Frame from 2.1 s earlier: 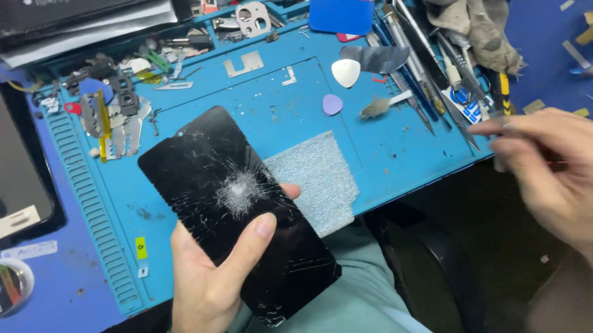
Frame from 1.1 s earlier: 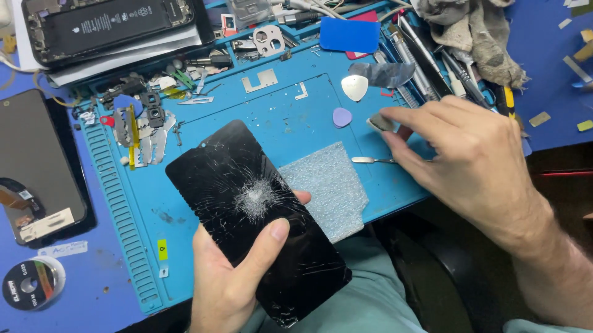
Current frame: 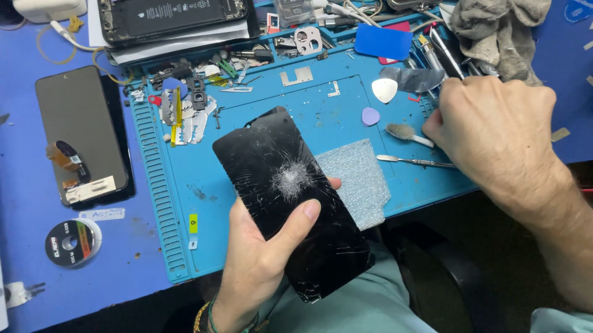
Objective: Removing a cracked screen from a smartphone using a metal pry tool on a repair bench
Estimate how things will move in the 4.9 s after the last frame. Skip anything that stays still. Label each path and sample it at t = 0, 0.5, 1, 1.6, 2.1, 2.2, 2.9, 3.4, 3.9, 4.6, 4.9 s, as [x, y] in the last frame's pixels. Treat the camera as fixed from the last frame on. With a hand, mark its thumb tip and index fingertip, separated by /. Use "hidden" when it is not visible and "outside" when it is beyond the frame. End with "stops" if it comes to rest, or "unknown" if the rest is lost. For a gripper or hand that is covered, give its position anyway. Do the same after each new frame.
cracked black phone screen: [293, 203] [286, 197] [281, 192] [281, 186] stops
steel scalpel: hidden hidden [402, 129] [384, 147] stops
left hand: [316, 200]/[322, 175] [305, 195]/[314, 169] [300, 190]/[314, 172] [297, 188]/[292, 159] [298, 190]/[295, 163] [298, 190]/[294, 162] [297, 188]/[294, 162] [298, 189]/[296, 163] [299, 189]/[297, 164] [297, 189]/[294, 162] [296, 190]/[292, 159]
right hand: [450, 107]/[468, 114] [513, 123]/[510, 111] [392, 138]/[400, 117] [377, 144]/[375, 135] [375, 147]/[374, 142] [374, 146]/[371, 142] [376, 143]/[374, 143] [377, 145]/[373, 139] [375, 146]/[372, 141] [373, 145]/[374, 141] [375, 144]/[376, 138]

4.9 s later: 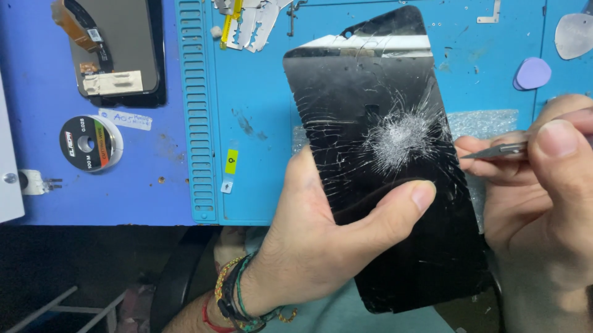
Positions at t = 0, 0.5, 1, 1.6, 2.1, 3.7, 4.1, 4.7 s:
cracked black phone screen: [387, 162] [389, 164] [388, 164] [389, 168] [391, 165] [388, 172] [384, 173] [385, 177]
steel scalpel: [573, 141] [573, 142] [572, 145] [569, 152] [575, 145] [592, 152] [571, 162] [534, 179]
left hand: [423, 182]/[415, 121] [427, 181]/[416, 119] [424, 180]/[413, 116] [425, 183]/[419, 104] [427, 186]/[428, 128] [427, 185]/[427, 127] [419, 193]/[415, 124] [425, 200]/[423, 143]
right hand: [554, 128]/[554, 117] [552, 128]/[551, 118] [560, 133]/[549, 120] [568, 148]/[572, 131] [568, 142]/[574, 125] outside outside [466, 157]/[473, 184]

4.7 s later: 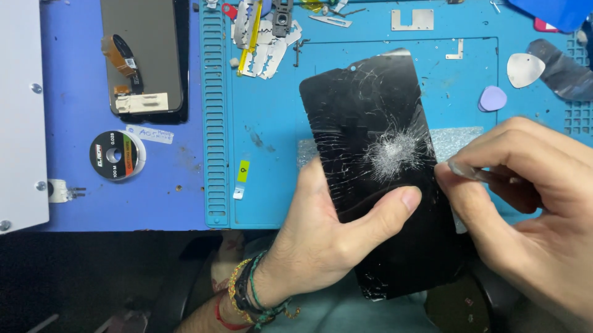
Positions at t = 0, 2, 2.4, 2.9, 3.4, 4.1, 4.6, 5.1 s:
steel scalpel: [496, 177] [582, 175] [566, 140] [550, 135] [546, 161] [545, 157] stops
left hand: [413, 190]/[410, 149] [425, 188]/[431, 138] [426, 186]/[443, 152] [427, 185]/[433, 137] [424, 186]/[424, 146] [422, 184]/[418, 141] stops
right hand: [444, 162]/[451, 182] outside [575, 127]/[553, 104] [546, 134]/[549, 124] [530, 158]/[546, 148] [530, 152]/[552, 143] [527, 148]/[551, 141] [530, 145]/[553, 141]

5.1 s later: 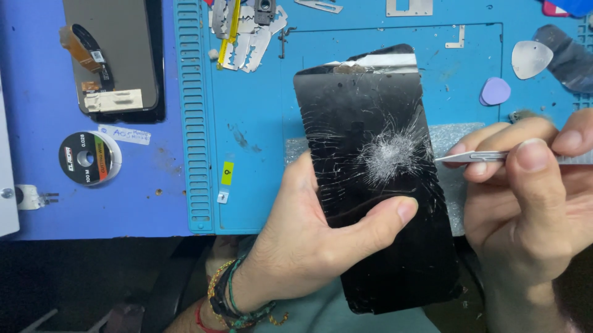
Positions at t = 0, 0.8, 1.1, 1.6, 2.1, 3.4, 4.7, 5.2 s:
steel scalpel: [549, 158] [551, 164] [554, 163] [551, 161] [551, 158] [554, 163] [552, 159] [577, 160]
left hand: [409, 199]/[403, 145] [410, 202]/[402, 146] [409, 203]/[404, 153] [408, 205]/[404, 156] [409, 207]/[405, 165] [408, 207]/[404, 167] [410, 210]/[405, 164] [409, 212]/[403, 170]
right hand: [530, 148]/[555, 144] [534, 157]/[559, 147] [534, 159]/[559, 147] [531, 154]/[559, 145] [533, 151]/[559, 145] [534, 159]/[557, 151] [532, 152]/[557, 146] [558, 152]/[567, 152]

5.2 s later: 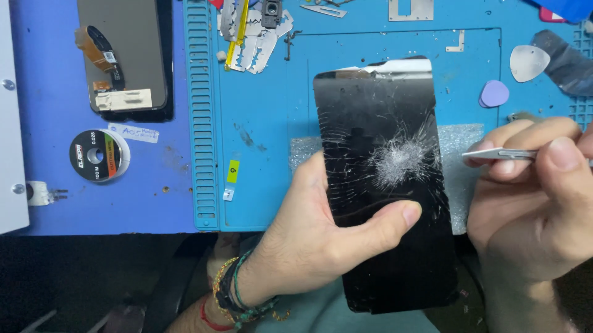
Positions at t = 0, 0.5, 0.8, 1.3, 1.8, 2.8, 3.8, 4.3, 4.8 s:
steel scalpel: [573, 159] [554, 164] [553, 162] [558, 161] [554, 163] [550, 163] [555, 165] [554, 160] [562, 170]
left hand: [412, 206]/[406, 167] [414, 205]/[406, 167] [414, 206]/[404, 160] [414, 204]/[408, 152] [415, 207]/[406, 162] stops
right hand: [555, 151]/[563, 151] [532, 157]/[559, 148] [532, 153]/[556, 148] [541, 153]/[561, 148] [533, 155]/[555, 149] [530, 157]/[553, 149] [533, 157]/[559, 151] [534, 153]/[559, 147] [532, 158]/[565, 159]

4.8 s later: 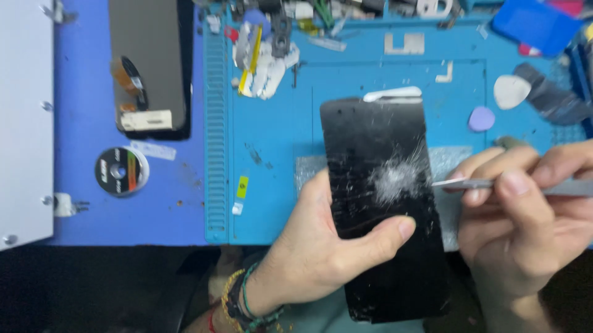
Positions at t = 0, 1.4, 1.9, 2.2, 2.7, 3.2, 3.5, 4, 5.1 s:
cracked black phone screen: [384, 205] [378, 188] [382, 188] [381, 186] [382, 189] [399, 177] [389, 192] [383, 196] [381, 204]
steel scalpel: [537, 187] [584, 195] [590, 193] [584, 190] [586, 196] outside [556, 170] [527, 170] [518, 181]
left hand: [410, 220]/[400, 178] [409, 217]/[385, 166] [415, 217]/[389, 163] [413, 217]/[386, 164] [418, 219]/[396, 168] [433, 197]/[420, 140] [418, 215]/[410, 153] [411, 223]/[401, 177] [403, 228]/[399, 188]
right hand: [511, 175]/[540, 176] [509, 178]/[537, 186] [515, 176]/[540, 182] [515, 173]/[542, 179] [519, 180]/[545, 188] [561, 123]/outside [529, 153]/[558, 162] [515, 162]/[536, 156] [507, 171]/[525, 170]

